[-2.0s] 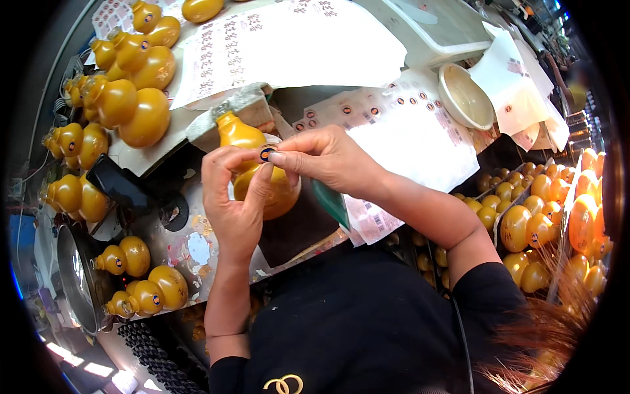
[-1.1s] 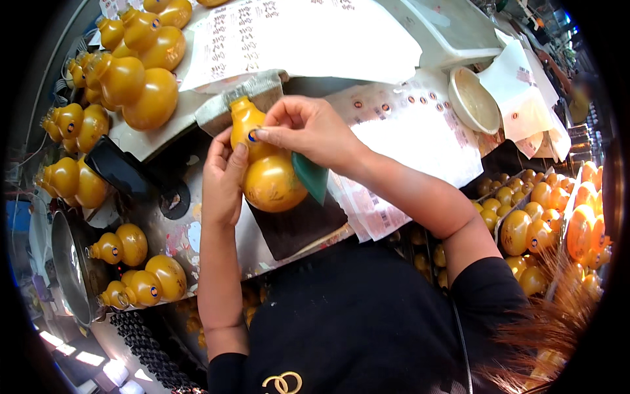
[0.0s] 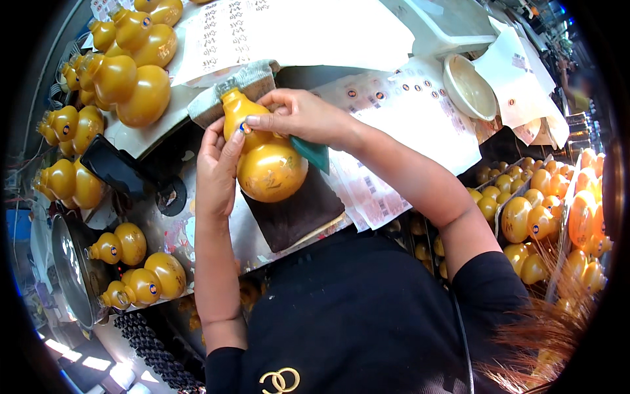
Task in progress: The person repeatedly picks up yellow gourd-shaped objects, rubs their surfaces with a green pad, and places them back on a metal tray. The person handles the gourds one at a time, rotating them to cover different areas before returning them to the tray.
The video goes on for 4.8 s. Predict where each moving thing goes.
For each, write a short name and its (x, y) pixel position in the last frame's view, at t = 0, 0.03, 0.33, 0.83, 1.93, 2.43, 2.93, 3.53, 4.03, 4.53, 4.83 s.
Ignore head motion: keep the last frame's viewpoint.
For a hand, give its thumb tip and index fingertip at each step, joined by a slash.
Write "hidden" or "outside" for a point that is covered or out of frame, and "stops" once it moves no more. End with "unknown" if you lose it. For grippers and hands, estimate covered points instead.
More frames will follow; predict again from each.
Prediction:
green scraper pad: (312, 154) (312, 152) (312, 152) (312, 156) (314, 151) (297, 118) (254, 100) (262, 149) (267, 99) (253, 93) (255, 95)
left hand: (238, 131)/(235, 116) (237, 131)/(235, 116) (236, 131)/(232, 116) (238, 132)/(234, 118) (227, 127)/(239, 117) (234, 123)/(242, 113) (247, 137)/(245, 115) (215, 139)/(240, 115) (256, 129)/(248, 115) (235, 117)/(249, 111) (220, 121)/(241, 111)
right hand: (251, 123)/(255, 115) (250, 122)/(255, 114) (249, 121)/(256, 123) (252, 124)/(258, 119) (258, 116)/(261, 127) (280, 82)/(280, 94) (245, 100)/(245, 83) (282, 159)/(280, 153) (264, 102)/(260, 83) (248, 93)/(250, 76) (250, 94)/(255, 78)

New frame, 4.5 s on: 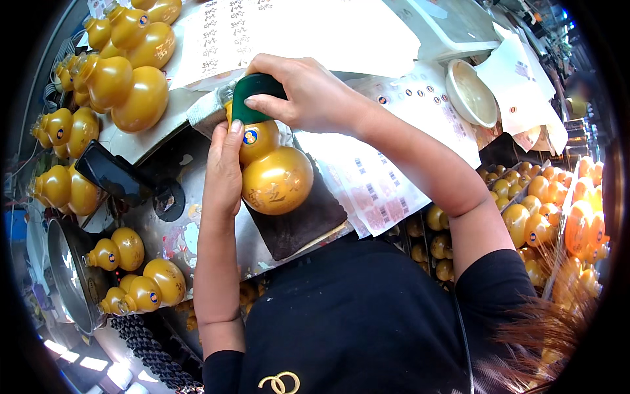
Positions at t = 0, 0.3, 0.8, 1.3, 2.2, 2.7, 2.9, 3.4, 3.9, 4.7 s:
yellow gourd-shaped bottle: (267, 162) (267, 161) (265, 162) (250, 181) (210, 379) (211, 335) stops
yellow gourd-shaped bottle: hidden hidden hidden hidden (206, 305) (206, 305) (206, 305) (206, 306) (117, 374) (62, 272)
green scraper pad: (256, 98) (258, 101) (265, 174) (296, 87) (254, 200) (240, 237) (235, 238) (250, 242) (266, 233) (340, 187)
small round logo sticker: (250, 136) (247, 135) (249, 136) (258, 163) (225, 342) hidden hidden hidden hidden hidden
left hand: (236, 123)/(250, 116) (220, 127)/(241, 116) (221, 129)/(241, 115) (237, 124)/(232, 115) (214, 350)/(212, 352) (229, 313)/(226, 317) (224, 313)/(220, 316) (200, 312)/(200, 311) outside (70, 276)/(70, 272)
right hand: (250, 99)/(252, 80) (253, 101)/(258, 83) (290, 176)/(275, 173) (306, 83)/(307, 72) (250, 198)/(239, 181) (236, 239)/(224, 222) (229, 240)/(220, 222) (244, 240)/(245, 224) (263, 231)/(265, 215) (342, 181)/(343, 169)

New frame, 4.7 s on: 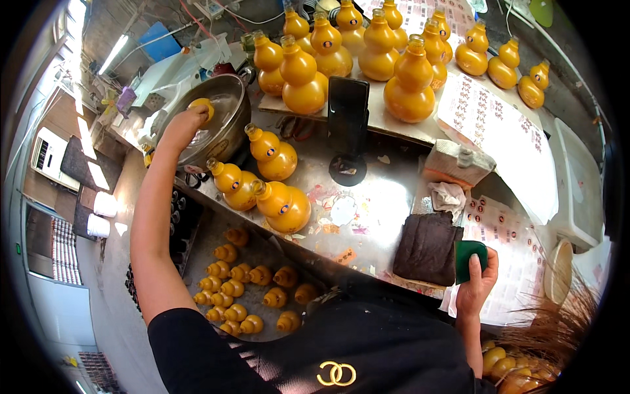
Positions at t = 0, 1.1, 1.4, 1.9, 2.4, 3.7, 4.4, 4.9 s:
yellow gourd-shaped bottle: (201, 110) (261, 123) (436, 212) (444, 207) (439, 204) (438, 207) (439, 210) (444, 208)
green scraper pad: (470, 260) (450, 289) (452, 279) (463, 269) (482, 301) (503, 296) (492, 247) (473, 262)
small barcode sticker: hidden hidden hidden hidden hidden (510, 246) (427, 231) (436, 236)
left hand: (203, 120)/(205, 118) (197, 57)/(207, 47) (459, 154)/(448, 153) (420, 238)/(440, 201) (422, 229)/(438, 199) (425, 243)/(429, 200) (431, 249)/(431, 191) (439, 227)/(432, 192)
right hand: (475, 257)/(478, 251) (450, 241)/(444, 235) (433, 247)/(448, 203) (448, 237)/(455, 202) (503, 271)/(510, 263) (514, 260)/(516, 246) (457, 229)/(434, 197) (468, 207)/(472, 196)

